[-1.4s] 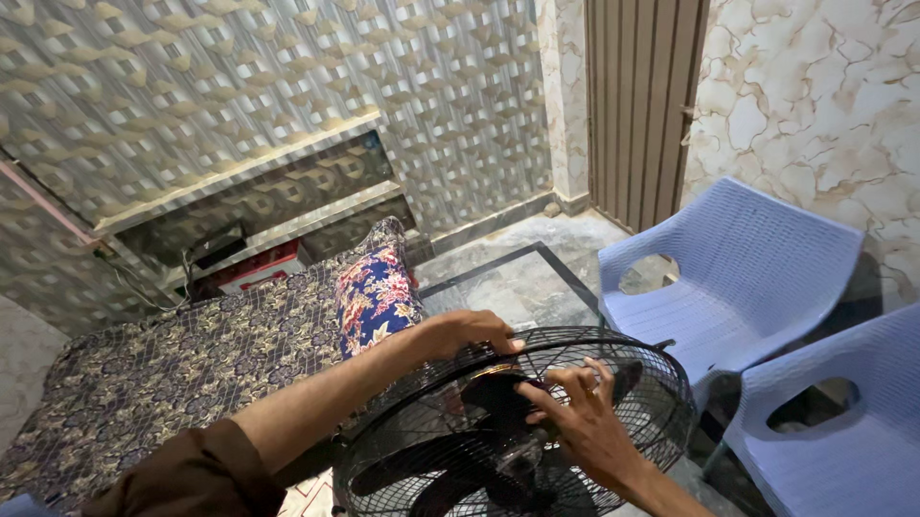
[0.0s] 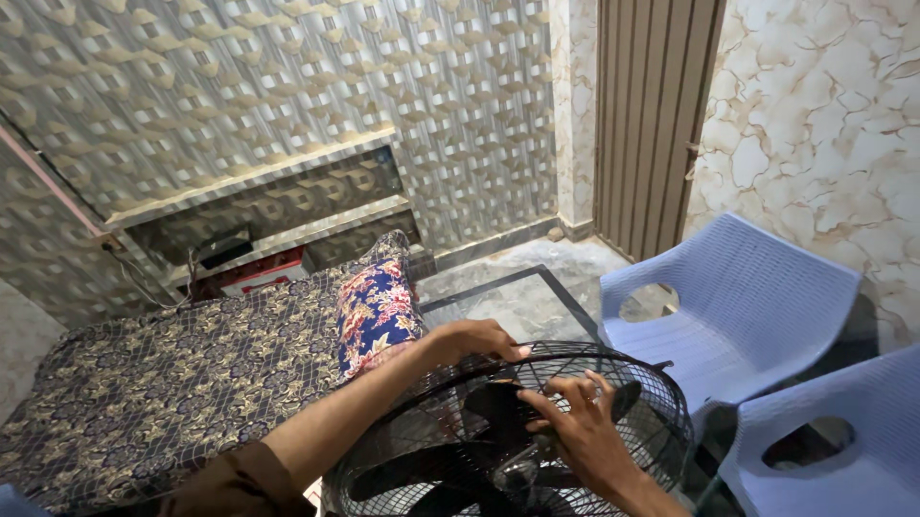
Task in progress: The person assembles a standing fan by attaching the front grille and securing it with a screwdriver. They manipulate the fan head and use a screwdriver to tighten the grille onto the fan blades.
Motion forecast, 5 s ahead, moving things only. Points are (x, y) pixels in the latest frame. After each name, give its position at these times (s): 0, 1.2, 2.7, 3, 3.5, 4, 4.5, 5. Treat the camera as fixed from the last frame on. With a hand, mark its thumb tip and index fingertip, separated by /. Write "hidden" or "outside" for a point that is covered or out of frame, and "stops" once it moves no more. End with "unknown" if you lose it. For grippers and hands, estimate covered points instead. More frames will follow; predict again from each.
dark-handled screwdriver: hidden hidden (525, 323) (541, 306) (543, 302) (544, 304) (548, 302) (546, 309)
left hand: (530, 356)/(522, 362) (495, 345)/(496, 340) (524, 428)/(492, 360) stops
right hand: (539, 433)/(525, 395) (541, 427)/(534, 393) (516, 314)/(509, 306) (535, 292)/(529, 294) (541, 297)/(535, 293) (543, 298)/(537, 293) (546, 303)/(541, 289) (543, 306)/(535, 299)

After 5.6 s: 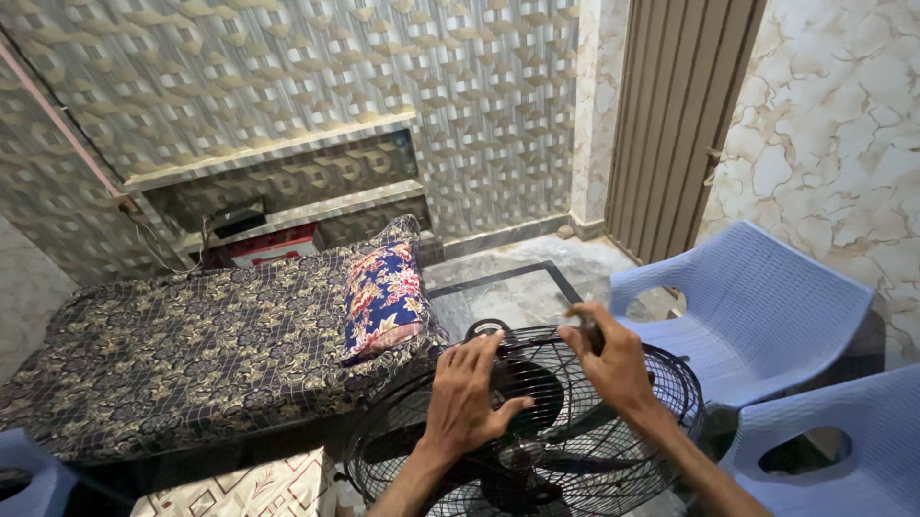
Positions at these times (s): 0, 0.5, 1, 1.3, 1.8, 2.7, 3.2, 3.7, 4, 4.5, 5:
dark-handled screwdriver: (591, 330) (581, 347) (583, 350) (579, 347) (577, 349) (580, 358) (661, 420) (666, 429) stops
left hand: (537, 403)/(495, 334) (521, 414)/(468, 348) (421, 444)/(391, 458) (387, 444)/(402, 449) (375, 431)/(392, 444) (374, 433)/(397, 444) (379, 439)/(399, 457) (384, 440)/(409, 447) (385, 436)/(408, 455) stops
right hand: (563, 331)/(570, 320) (547, 360)/(557, 338) (552, 359)/(561, 335) (547, 355)/(557, 335) (546, 355)/(554, 332) (550, 360)/(557, 330) (638, 400)/(654, 409) (661, 383)/(654, 407) (659, 382)/(656, 402) (648, 383)/(648, 402) (654, 384)/(654, 408)

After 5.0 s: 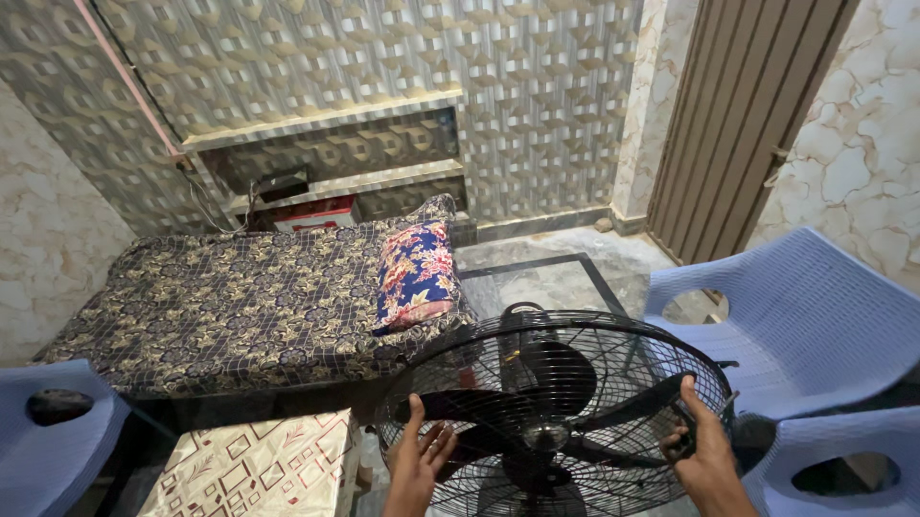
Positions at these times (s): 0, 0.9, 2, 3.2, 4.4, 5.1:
dark-handled screwdriver: (696, 431) (695, 429) (695, 441) hidden (425, 350) (422, 349)
left hand: (413, 408)/(428, 424) (404, 380)/(389, 354) (416, 365)/(411, 360) (408, 364)/(411, 354) (410, 368)/(384, 331) (410, 364)/(401, 338)
right hand: (690, 383)/(688, 406) (693, 374)/(690, 402) (694, 377)/(686, 402) (448, 356)/(433, 344) stops

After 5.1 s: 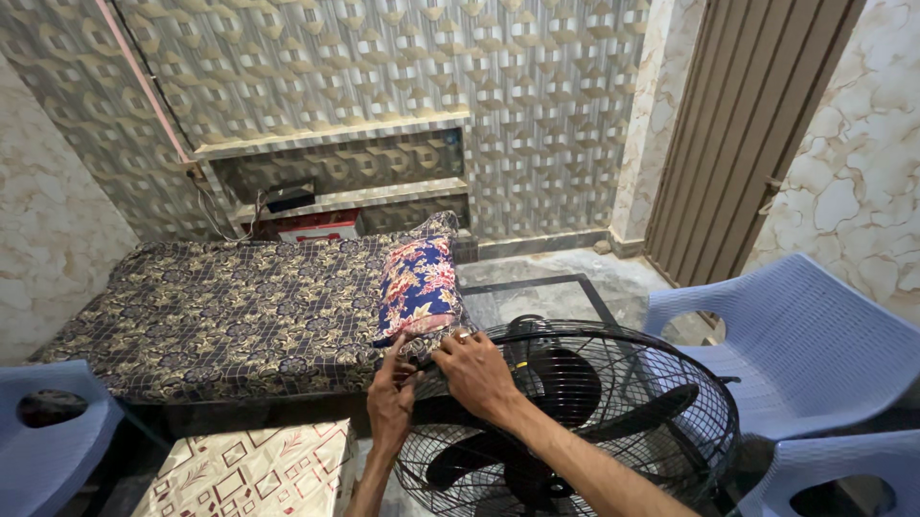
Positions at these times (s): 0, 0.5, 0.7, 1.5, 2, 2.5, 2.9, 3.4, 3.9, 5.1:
left hand: (415, 376)/(407, 349) (418, 373)/(410, 371) (416, 374)/(411, 368) (441, 416)/(421, 379) stops
right hand: (449, 367)/(442, 360) (451, 354)/(447, 355) (453, 349)/(444, 354) (459, 354)/(452, 355) (455, 353)/(449, 360) (448, 352)/(446, 346) (455, 352)/(451, 351) (458, 354)/(450, 351) (457, 348)/(452, 343) (457, 351)/(448, 336)

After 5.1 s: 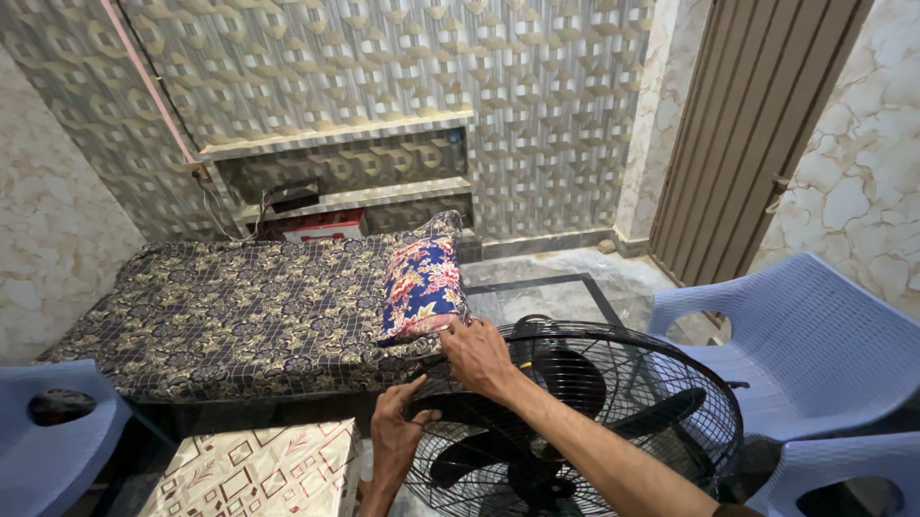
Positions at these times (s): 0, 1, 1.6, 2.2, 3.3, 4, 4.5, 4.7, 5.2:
left hand: (439, 417)/(423, 376) (441, 415)/(424, 377) (438, 418)/(421, 379) (440, 417)/(422, 376) (451, 392)/(412, 352) (481, 409)/(412, 355) (480, 406)/(412, 362) (479, 405)/(416, 362) (479, 408)/(427, 359)

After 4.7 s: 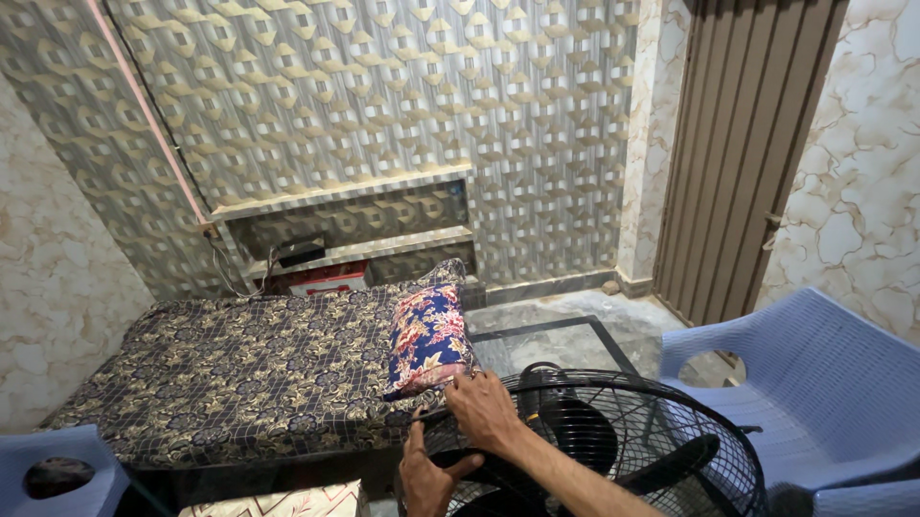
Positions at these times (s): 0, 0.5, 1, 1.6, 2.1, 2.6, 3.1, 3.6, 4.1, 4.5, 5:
left hand: (487, 459)/(421, 414) (487, 462)/(433, 411) (488, 462)/(428, 404) (490, 465)/(434, 408) (490, 464)/(430, 409) (490, 463)/(430, 411) (490, 462)/(430, 411) (483, 465)/(436, 412) stops

